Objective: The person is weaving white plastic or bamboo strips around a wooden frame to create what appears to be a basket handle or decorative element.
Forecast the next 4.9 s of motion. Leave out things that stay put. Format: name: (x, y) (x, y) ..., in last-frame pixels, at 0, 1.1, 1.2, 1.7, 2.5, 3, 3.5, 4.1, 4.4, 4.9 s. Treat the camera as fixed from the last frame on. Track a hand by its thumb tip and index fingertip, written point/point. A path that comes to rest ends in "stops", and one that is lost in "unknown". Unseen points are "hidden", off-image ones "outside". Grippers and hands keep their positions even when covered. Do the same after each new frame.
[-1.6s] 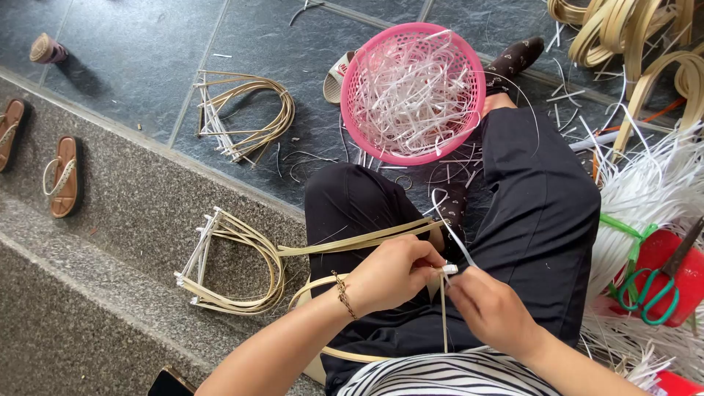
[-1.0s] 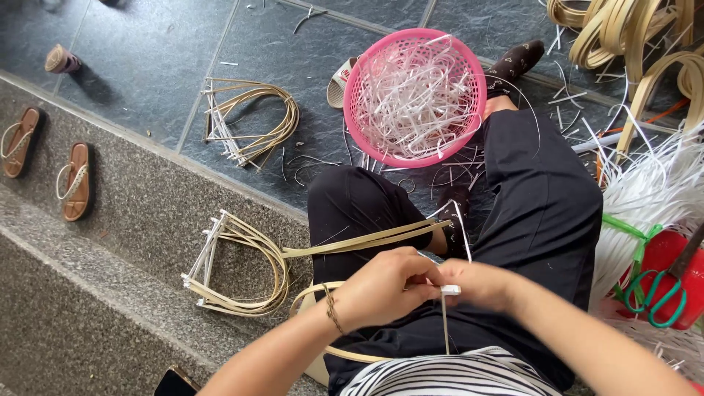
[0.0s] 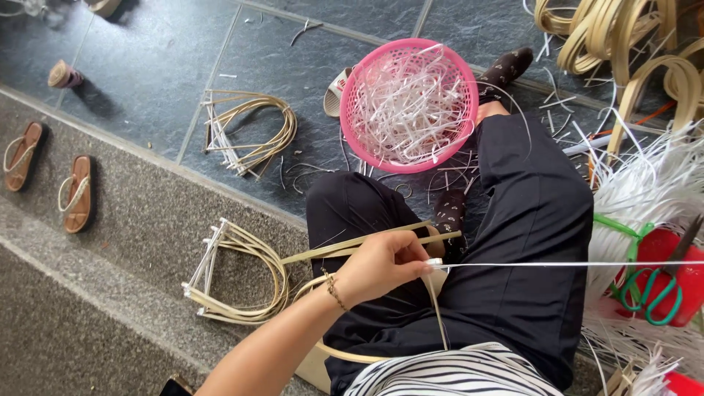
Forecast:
curved bamboo handle frame with crossbar: (368, 310) (373, 311) (374, 311) (372, 301) (383, 294) (397, 285) (308, 260) (404, 315) (407, 306) (404, 303)
long white plastic strip: (561, 264) (469, 206) (449, 181) (508, 291) (498, 215) (519, 253) (503, 226) (414, 261) (402, 311) (414, 320)
left hand: (429, 268)/(421, 266) (446, 297)/(443, 287) (435, 287)/(442, 279) (428, 273)/(428, 264) (405, 246)/(405, 249) (407, 246)/(397, 239) (317, 185)/(310, 192) (396, 298)/(385, 285) (398, 269)/(391, 263) (401, 268)/(388, 261)

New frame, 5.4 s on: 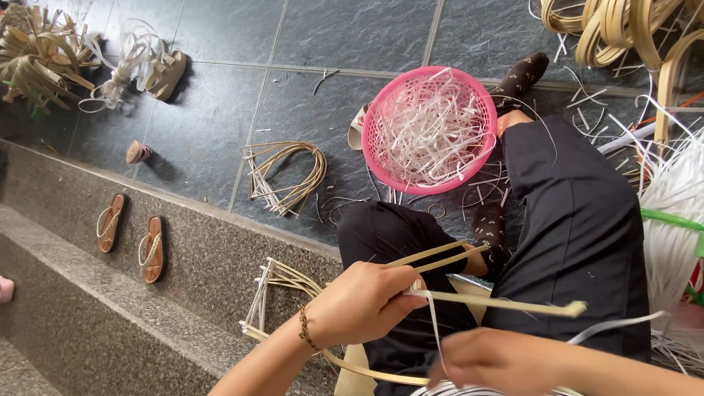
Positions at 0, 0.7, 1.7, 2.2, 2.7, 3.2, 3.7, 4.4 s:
curved bamboo handle frame with crossbar: (429, 328) (424, 320) (364, 301) (443, 356) (433, 327) (430, 326) (427, 330) (434, 330)
long white plastic strip: (437, 335) (447, 334) (519, 253) (436, 321) (442, 320) (441, 316) (440, 312) (441, 296)
left hand: (422, 306)/(407, 298) (419, 287)/(404, 284) (360, 260)/(343, 264) (428, 348)/(429, 340) (427, 299)/(421, 296) (431, 307)/(425, 299) (430, 311)/(425, 301) (426, 319)/(415, 312)
right hand: (453, 364)/(440, 375) (459, 351)/(462, 357) (607, 276)/(595, 258) (440, 312)/(449, 325) (452, 340)/(455, 352) (454, 344)/(445, 352) (447, 343)/(443, 355) (448, 300)/(444, 310)

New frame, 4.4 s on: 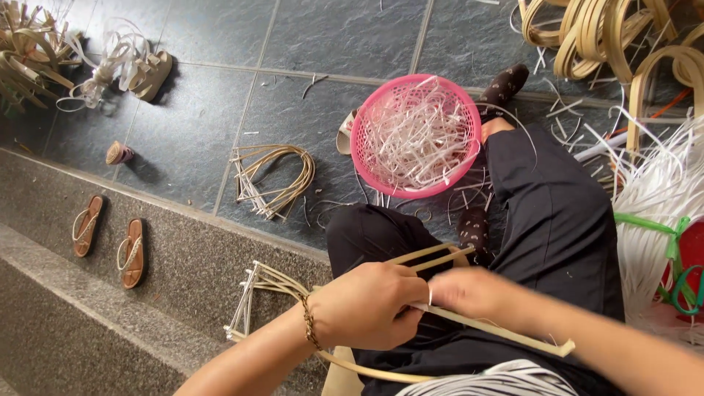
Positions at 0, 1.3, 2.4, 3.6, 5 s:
curved bamboo handle frame with crossbar: (424, 328) (435, 348) (391, 328) (408, 319) (395, 321)
long white plastic strip: (430, 296) (433, 323) (440, 283) (442, 275) (452, 270)
left hand: (416, 317)/(405, 310) (427, 342)/(410, 332) (409, 292)/(401, 290) (427, 301)/(415, 304) (433, 296)/(416, 293)
right hand: (436, 300)/(433, 310) (439, 314)/(447, 335) (465, 290)/(457, 292) (451, 265)/(453, 277) (467, 281)/(466, 284)

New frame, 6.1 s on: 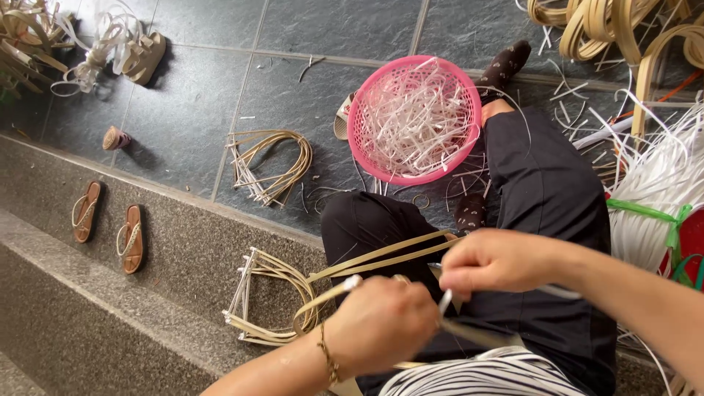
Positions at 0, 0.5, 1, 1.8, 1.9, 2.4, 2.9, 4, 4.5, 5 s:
curved bamboo handle frame with crossbar: (391, 328) (382, 315) (383, 313) (375, 312) (380, 312) (381, 317) (377, 319) (370, 310) stops
long white plastic strip: (445, 301) (446, 282) (441, 310) (445, 302) (442, 315) (442, 315) (445, 289) (437, 313) (438, 309) (442, 298)
left hand: (424, 332)/(413, 327) (427, 296)/(412, 296) (429, 295)/(418, 291) (429, 297)/(417, 294) (434, 300)/(428, 294) (437, 311)/(434, 303) (439, 314)/(424, 314) (430, 295)/(419, 291) (430, 298)/(427, 293) (432, 314)/(426, 309)
right hand: (450, 296)/(463, 307) (459, 290)/(457, 295) (460, 327)/(454, 329) (465, 309)/(457, 315) (459, 342)/(450, 347) (452, 316)/(449, 327) (453, 295)/(455, 310) (461, 338)/(448, 345) (449, 330)/(443, 334) (448, 301)/(448, 308)

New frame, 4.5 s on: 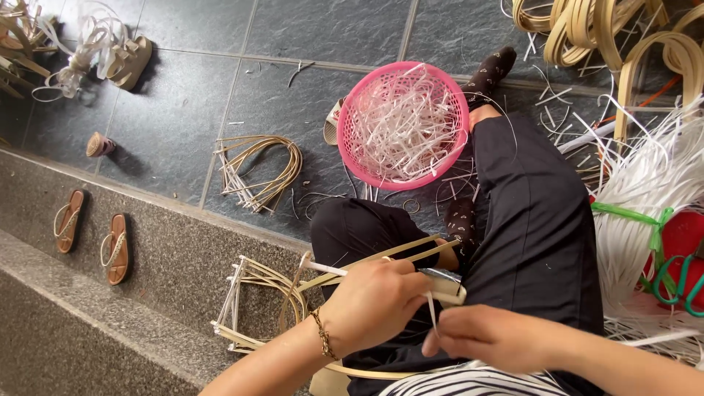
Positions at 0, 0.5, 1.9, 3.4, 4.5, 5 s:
curved bamboo handle frame with crossbar: (365, 314) (366, 315) (357, 316) (312, 329) (358, 324) (345, 334)
long white plastic strip: (432, 311) (436, 301) (436, 284) (232, 201) (343, 282) (316, 333)
left hand: (424, 301)/(422, 295) (427, 317)/(421, 312) (427, 314)/(416, 310) (292, 236)/(294, 228) (404, 290)/(406, 280) (400, 319)/(394, 302)
right hand: (444, 332)/(437, 337) (442, 304)/(443, 310) (448, 275)/(450, 283) (436, 331)/(429, 308) (420, 311)/(411, 279) (414, 328)/(402, 302)

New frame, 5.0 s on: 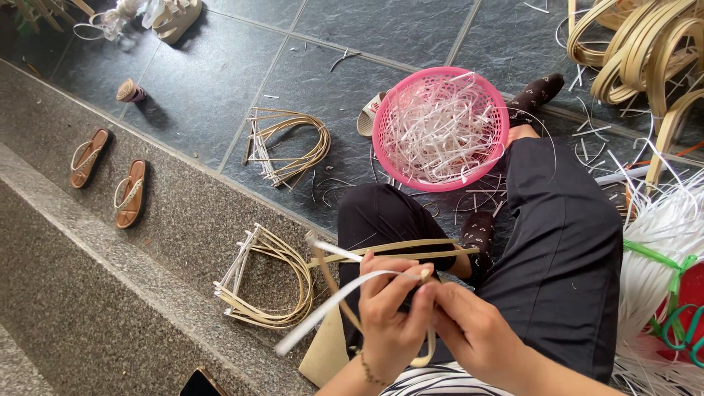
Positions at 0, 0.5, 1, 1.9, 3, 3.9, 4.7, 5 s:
curved bamboo handle frame with crossbar: (372, 297) (359, 316) (384, 312) (387, 299) (397, 299) stops
long white plastic strip: (347, 288) (417, 279) (457, 251) (455, 319) (481, 318) (457, 251) (475, 291) (472, 273)
left hand: (432, 290)/(429, 273) (408, 289)/(412, 297) (459, 290)/(452, 283) (440, 275)/(448, 262) (470, 282)/(475, 270) (479, 290)/(468, 284) (462, 272)/(463, 263) (469, 290)/(460, 282)
right hand: (438, 306)/(430, 279) (419, 326)/(408, 320) (456, 251)/(451, 263) (464, 313)/(452, 300) (490, 328)/(474, 305) (457, 262)/(459, 287) (483, 315)/(477, 292) (476, 284)/(459, 289)

